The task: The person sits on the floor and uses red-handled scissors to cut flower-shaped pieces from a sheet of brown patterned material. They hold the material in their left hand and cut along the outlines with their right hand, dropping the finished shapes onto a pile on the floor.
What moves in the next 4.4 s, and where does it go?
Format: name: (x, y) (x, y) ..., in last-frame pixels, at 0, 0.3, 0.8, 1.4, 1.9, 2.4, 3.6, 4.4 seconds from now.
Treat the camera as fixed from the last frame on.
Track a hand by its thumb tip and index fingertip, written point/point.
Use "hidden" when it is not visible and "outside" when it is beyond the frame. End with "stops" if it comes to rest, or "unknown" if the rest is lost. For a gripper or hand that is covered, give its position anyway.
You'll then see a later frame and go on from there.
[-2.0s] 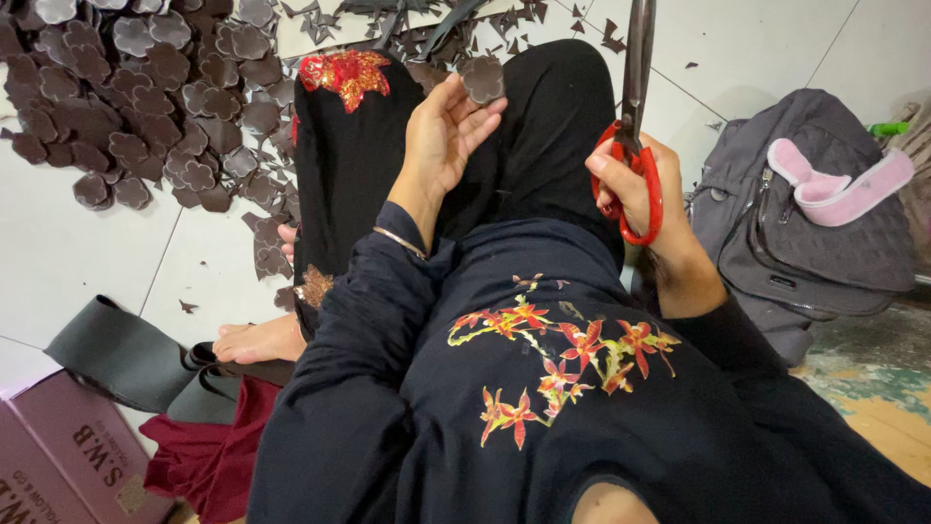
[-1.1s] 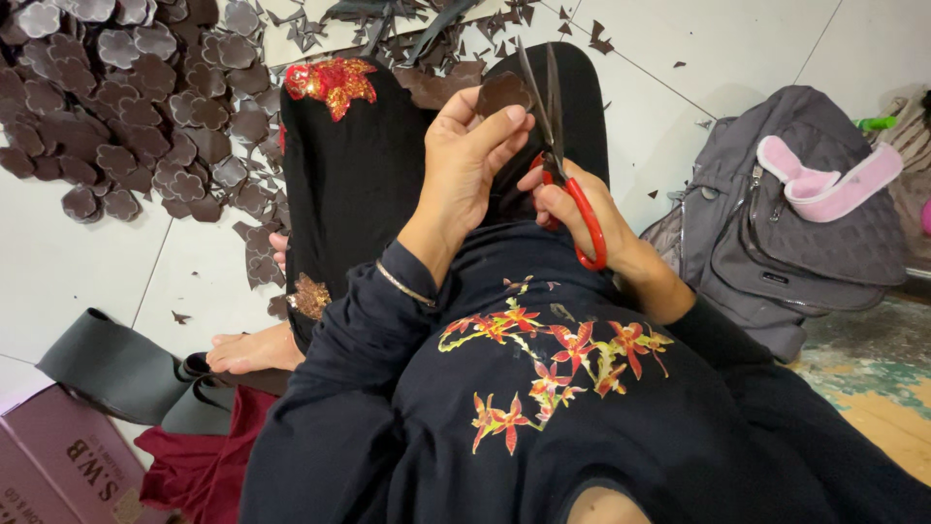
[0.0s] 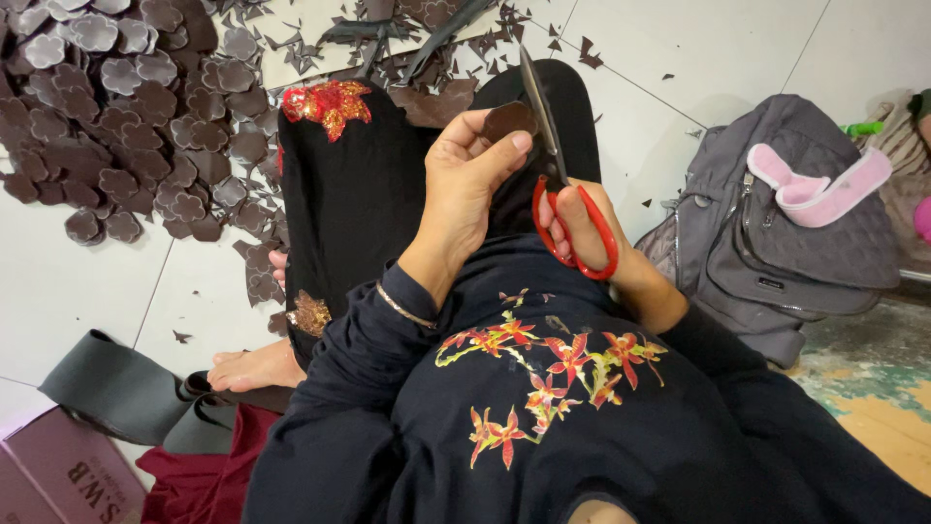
red-handled scissors: (559, 175) (580, 156) (577, 175) (577, 188) (578, 190) (578, 197) (622, 165) (644, 124)
small brown flower cutout: (508, 124) (508, 126) (511, 144) (525, 148) (529, 149) (529, 154) hidden hidden
brown sheet with flower outlines: (432, 105) (432, 105) (432, 105) (432, 105) (432, 105) (432, 105) (432, 105) (568, 98)
left hand: (518, 137)/(509, 119) (505, 133)/(510, 121) (512, 150)/(525, 126) (528, 156)/(527, 138) stops
right hand: (565, 194)/(547, 220) (576, 187)/(555, 193) (568, 229)/(566, 204) (579, 238)/(565, 222) (601, 249)/(561, 232) (622, 250)/(564, 238) (604, 187)/(622, 190) (624, 156)/(598, 132)

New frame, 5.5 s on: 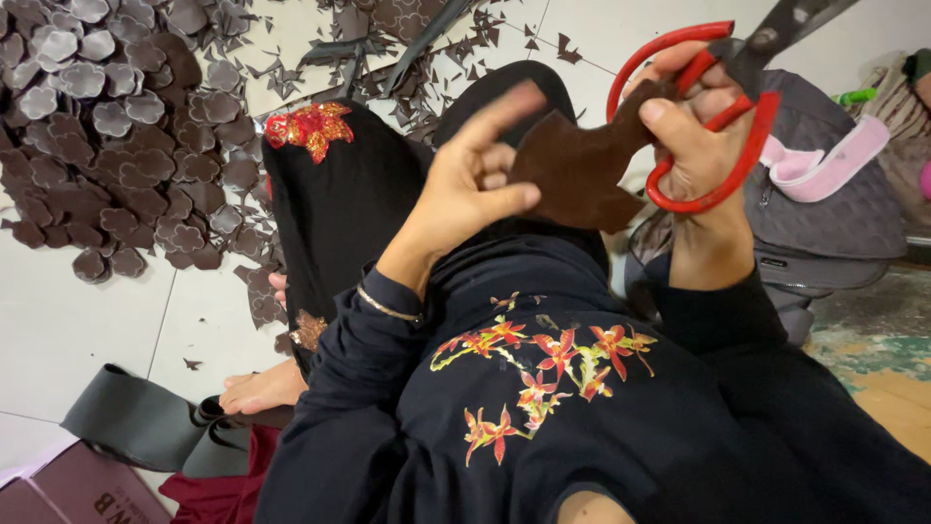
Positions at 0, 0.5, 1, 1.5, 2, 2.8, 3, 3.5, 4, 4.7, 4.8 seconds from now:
red-handled scissors: (739, 70) (677, 65) (609, 92) (595, 104) (542, 167) (510, 127) (508, 126) (505, 125) (507, 123) (512, 118) (513, 117)
brown sheet with flower outlines: (582, 163) (538, 137) (535, 147) (504, 75) (491, 45) (506, 44) stops
left hand: (530, 192)/(521, 104) (523, 155)/(535, 151) (501, 142)/(516, 147) (479, 87)/(481, 52) (451, 64)/(457, 27) (464, 68)/(488, 50) (464, 70)/(487, 49) (463, 72)/(491, 57) stops
right hand: (656, 110)/(657, 73) (610, 108)/(628, 77) (606, 127)/(611, 97) (569, 122)/(569, 121) (540, 181)/(537, 203) (496, 129)/(486, 150) (494, 127)/(485, 147) (492, 124)/(481, 144) (497, 125)/(487, 147) (506, 127)/(502, 150) (509, 126)/(504, 151)

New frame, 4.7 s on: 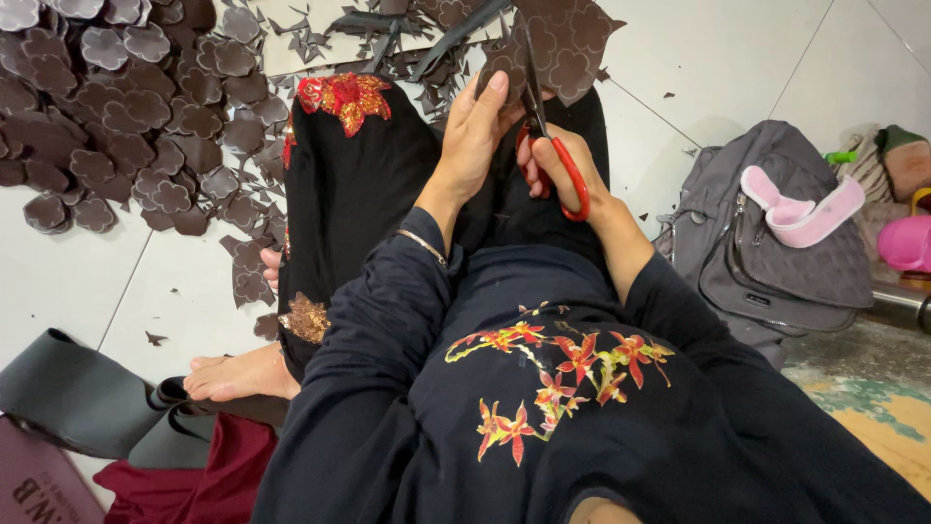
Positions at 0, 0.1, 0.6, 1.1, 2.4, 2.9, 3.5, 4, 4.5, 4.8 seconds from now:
red-handled scissors: (540, 128) (542, 127) (553, 128) (563, 134) (560, 140) (557, 144) (539, 139) (546, 145) (553, 170) (621, 182)
brown sheet with flower outlines: (556, 49) (556, 49) (556, 53) (554, 62) (537, 79) (541, 81) (527, 72) (538, 71) (503, 69) (524, 104)
left hand: (498, 78)/(528, 69) (498, 77)/(528, 69) (502, 77)/(527, 68) (506, 81)/(530, 76) (514, 97)/(490, 32) (513, 97)/(489, 33) (506, 88)/(483, 32) (511, 89)/(492, 45) (489, 68)/(476, 41) (499, 90)/(479, 27)
right hand: (537, 136)/(521, 159) (540, 135)/(523, 160) (553, 136)/(545, 163) (568, 145)/(563, 173) (567, 153)/(559, 180) (565, 156)/(553, 187) (538, 155)/(535, 179) (554, 155)/(538, 182) (568, 187)/(538, 203) (603, 220)/(598, 201)

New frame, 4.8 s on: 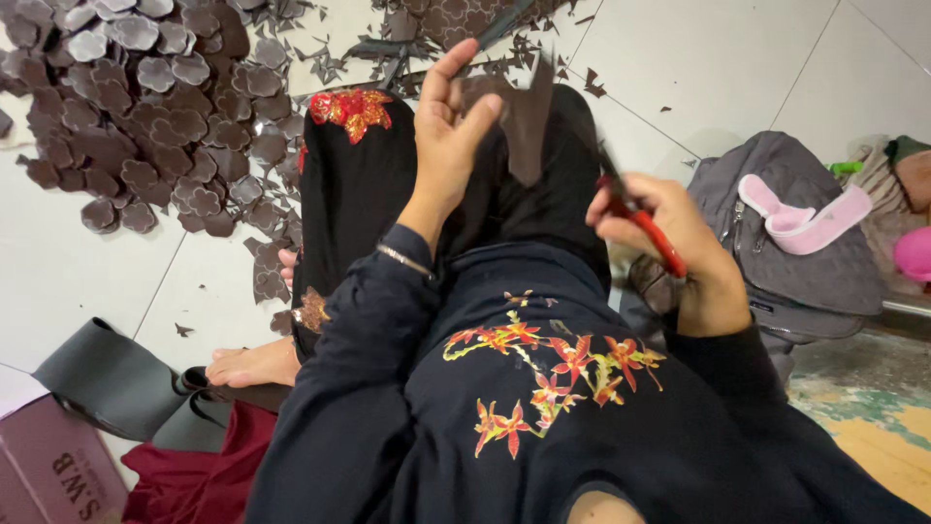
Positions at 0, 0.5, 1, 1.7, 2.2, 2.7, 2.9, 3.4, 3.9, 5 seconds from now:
red-handled scissors: (617, 189) (668, 132) (712, 145) (590, 213) (588, 203) (588, 200) (589, 197) (589, 193) (590, 193) (597, 197)
brown sheet with flower outlines: (521, 116) (565, 181) (563, 166) (551, 146) (558, 151) (559, 149) (561, 147) (559, 140) (556, 143) (550, 147)
left hand: (497, 103)/(478, 47) (566, 163)/(555, 104) (566, 188)/(567, 151) (559, 154)/(550, 136) (567, 162)/(558, 145) (569, 162)/(559, 145) (568, 160)/(558, 143) (565, 157)/(558, 137) (564, 159)/(558, 140) (558, 152)/(553, 139)
right hand: (599, 226)/(595, 208) (601, 169)/(623, 148) (624, 168)/(648, 152) (605, 272)/(560, 209) (603, 267)/(545, 187) (611, 263)/(548, 192) (611, 261)/(546, 191) (615, 255)/(554, 203) (624, 249)/(565, 211) (637, 246)/(584, 223)

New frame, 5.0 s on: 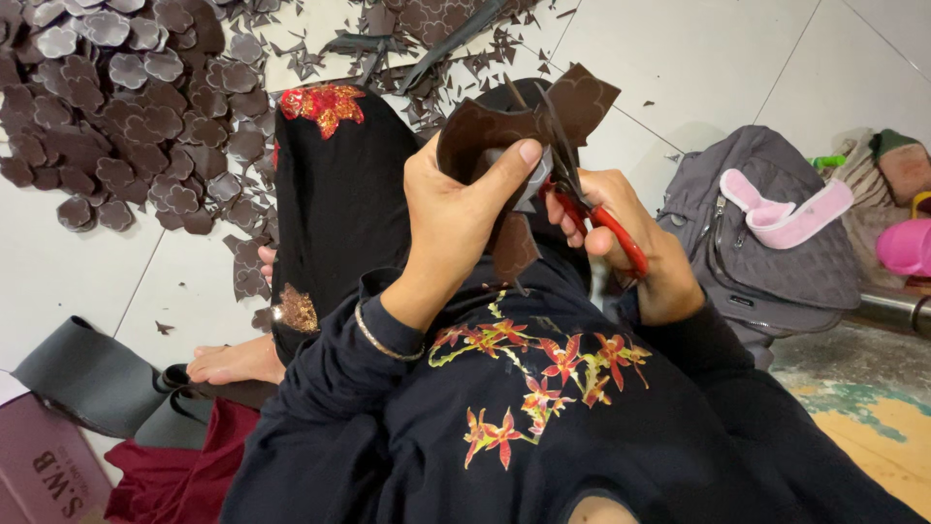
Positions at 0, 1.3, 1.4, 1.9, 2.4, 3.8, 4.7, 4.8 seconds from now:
red-handled scissors: (573, 192) (566, 188) (566, 190) (557, 188) (559, 193) (580, 226) (550, 216) (547, 215)
brown sheet with flower outlines: (521, 143) (505, 140) (505, 140) (507, 132) (507, 142) (508, 140) (494, 154) (493, 157)
left hand: (528, 147)/(524, 135) (520, 147)/(513, 142) (518, 147)/(513, 141) (514, 140)/(508, 139) (510, 140)/(506, 138) (515, 150)/(509, 131) (502, 155)/(496, 147) (502, 158)/(496, 149)
right hand: (608, 242)/(563, 219) (608, 230)/(561, 231) (606, 223)/(554, 229) (603, 222)/(534, 222) (563, 237)/(539, 214) (577, 255)/(565, 255) (559, 221)/(555, 262) (556, 221)/(552, 263)

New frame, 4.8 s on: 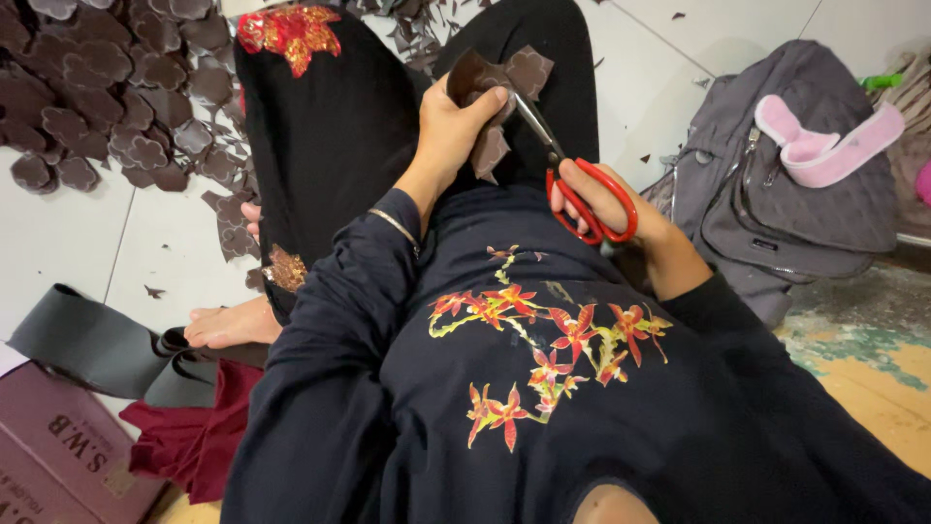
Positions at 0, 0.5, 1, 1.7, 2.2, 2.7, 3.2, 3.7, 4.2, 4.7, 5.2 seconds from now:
red-handled scissors: (557, 154) (557, 163) (560, 169) (568, 173) (573, 170) (591, 140) (575, 117) (563, 159) (556, 152) (547, 145) (541, 138)
brown sheet with flower outlines: (496, 87) (497, 95) (493, 97) (498, 94) (502, 94) (538, 102) (513, 92) (500, 64) (514, 73) stops
left hand: (506, 89)/(499, 77) (505, 96)/(499, 87) (501, 101)/(495, 92) (506, 101)/(501, 86) (507, 111)/(507, 92) (491, 103)/(527, 97) (507, 100)/(503, 91) (484, 71)/(489, 63) (499, 82)/(499, 78) (504, 79)/(494, 64) (498, 70)/(491, 73)
right hand: (567, 161)/(561, 207) (563, 168)/(566, 212) (563, 173)/(568, 214) (597, 173)/(565, 221) (600, 182)/(566, 219) (572, 171)/(564, 171) (555, 151)/(556, 143) (564, 178)/(554, 198) (559, 171)/(544, 193) (546, 165)/(539, 185) (545, 156)/(532, 182)

